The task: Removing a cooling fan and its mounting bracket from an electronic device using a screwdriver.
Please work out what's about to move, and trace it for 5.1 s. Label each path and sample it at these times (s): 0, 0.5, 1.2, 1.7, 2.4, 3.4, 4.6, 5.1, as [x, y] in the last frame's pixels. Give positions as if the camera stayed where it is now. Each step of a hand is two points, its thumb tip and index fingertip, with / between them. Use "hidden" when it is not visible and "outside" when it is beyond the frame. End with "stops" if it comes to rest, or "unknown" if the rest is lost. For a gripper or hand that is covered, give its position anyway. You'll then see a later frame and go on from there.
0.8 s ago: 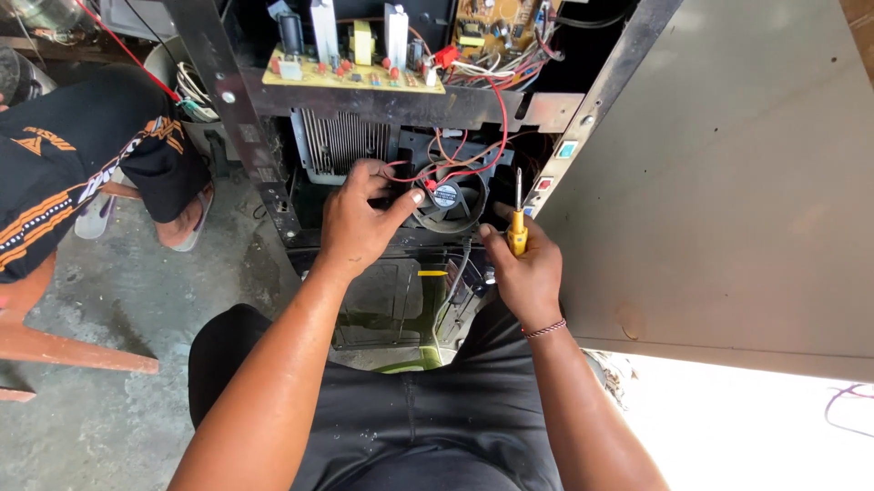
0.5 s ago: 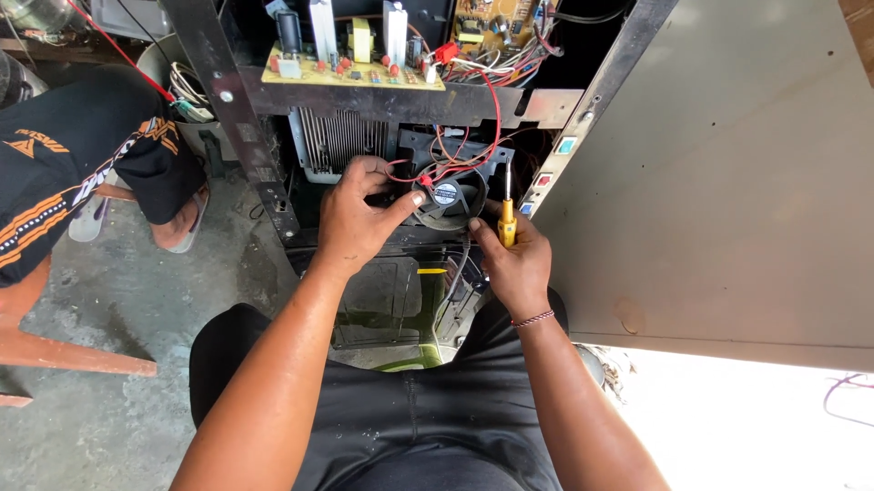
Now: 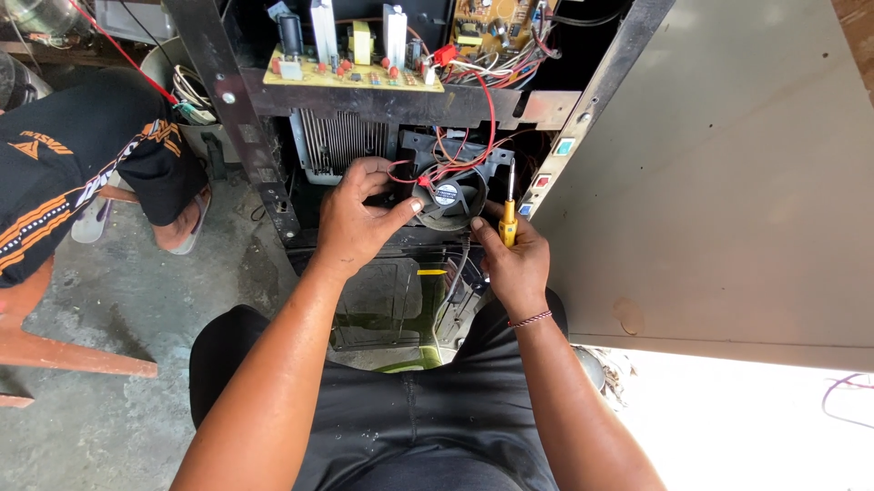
cooling fan with gray mounting bracket: [445, 194] [447, 192] [437, 206] [433, 256] [424, 303] [415, 331] [390, 366] [384, 367]
yellow-handled screwdriver: [509, 210] [519, 215] [512, 230] [508, 255] [486, 311] [509, 107] [504, 10] [514, 2]
red wire with red connector: [489, 145] [489, 145] [489, 145] [489, 145] [489, 145] [489, 145] [462, 37] [487, 17]
left hand: [419, 204]/[392, 168] [416, 202]/[393, 166] [397, 214]/[392, 164] [391, 255]/[397, 197] [383, 301]/[386, 240] [399, 327]/[386, 278] [375, 361]/[366, 311] [366, 361]/[358, 314]
right hand: [475, 221]/[483, 208] [483, 226]/[490, 210] [461, 252]/[490, 225] [460, 281]/[481, 250] [458, 344]/[462, 324] [455, 136]/[467, 81] [468, 53]/[497, 45] [481, 40]/[496, 26]

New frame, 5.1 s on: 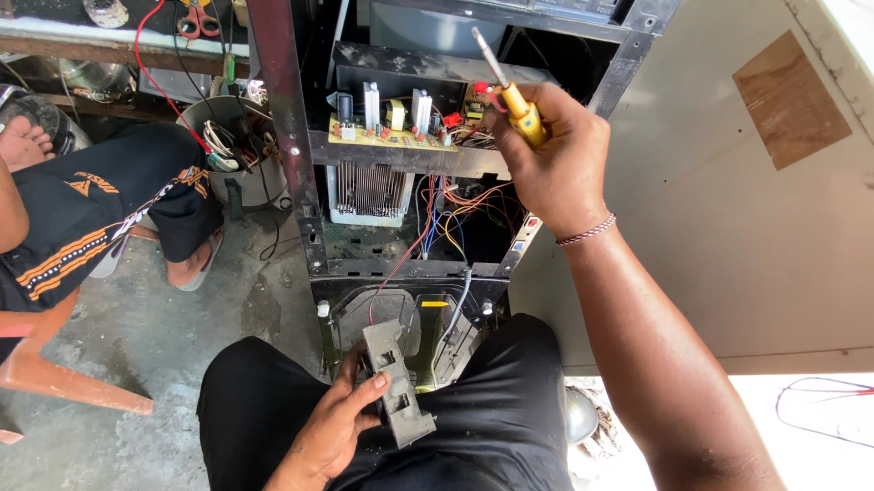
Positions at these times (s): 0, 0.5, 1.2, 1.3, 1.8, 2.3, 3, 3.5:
cooling fan with gray mounting bracket: [395, 385] [399, 383] [409, 383] [401, 384] [381, 398] [364, 405] [364, 408] [348, 405]
yellow-handled screwdriver: [511, 93] [555, 87] [566, 85] [547, 93] [498, 113] [518, 100] [438, 104] [509, 99]
red wire with red connector: [494, 105] [542, 81] [548, 81] [533, 93] [483, 111] [458, 131] hidden hidden
left hand: [381, 376]/[371, 338] [388, 374]/[382, 335] [392, 370]/[392, 331] [386, 372]/[391, 340] [362, 384]/[376, 363] [343, 392]/[359, 372] [344, 391]/[340, 380] [316, 389]/[347, 380]
right hand: [487, 116]/[498, 108] [522, 106]/[533, 102] [533, 98]/[547, 97] [519, 107]/[534, 106] [480, 128]/[496, 118] [491, 120]/[489, 103] [432, 129]/[450, 133] [480, 121]/[489, 123]

